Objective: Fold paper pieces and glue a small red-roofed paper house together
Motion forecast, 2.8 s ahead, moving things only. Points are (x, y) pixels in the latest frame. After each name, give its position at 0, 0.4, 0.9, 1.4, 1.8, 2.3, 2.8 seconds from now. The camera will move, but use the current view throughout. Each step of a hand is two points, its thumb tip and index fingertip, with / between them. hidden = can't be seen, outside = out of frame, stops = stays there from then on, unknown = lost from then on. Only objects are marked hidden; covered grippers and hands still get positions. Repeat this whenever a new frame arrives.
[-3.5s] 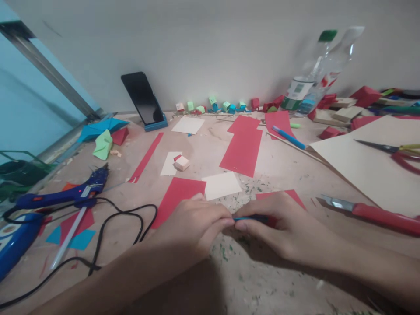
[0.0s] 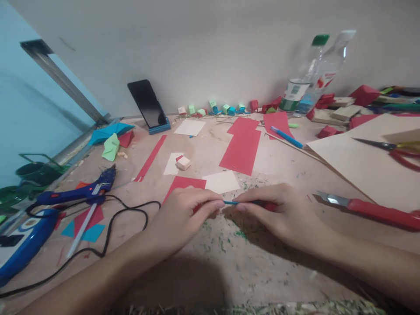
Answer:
narrow folded blue paper strip: (229, 203) (230, 207) (231, 212) (233, 214) (231, 209) (230, 210) (227, 210)
left hand: (222, 204)/(225, 213) (221, 205)/(226, 216) (226, 211)/(227, 219) (231, 217)/(230, 222) (223, 206)/(222, 217) (222, 207)/(227, 213) (227, 213)/(231, 214)
right hand: (237, 204)/(229, 211) (238, 205)/(232, 216) (234, 213)/(235, 229) (237, 215)/(234, 229) (235, 209)/(240, 226) (236, 210)/(233, 222) (235, 211)/(230, 220)

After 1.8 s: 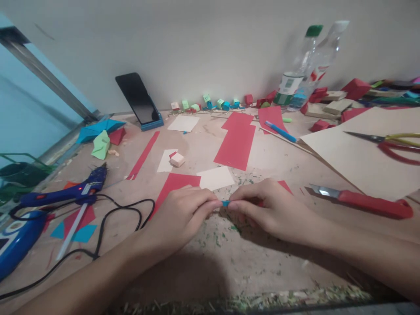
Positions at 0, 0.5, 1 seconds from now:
left hand: (217, 201)/(217, 212) (217, 202)/(221, 208) (221, 208)/(226, 208)
right hand: (230, 203)/(234, 220) (230, 205)/(227, 217) (230, 206)/(225, 214)

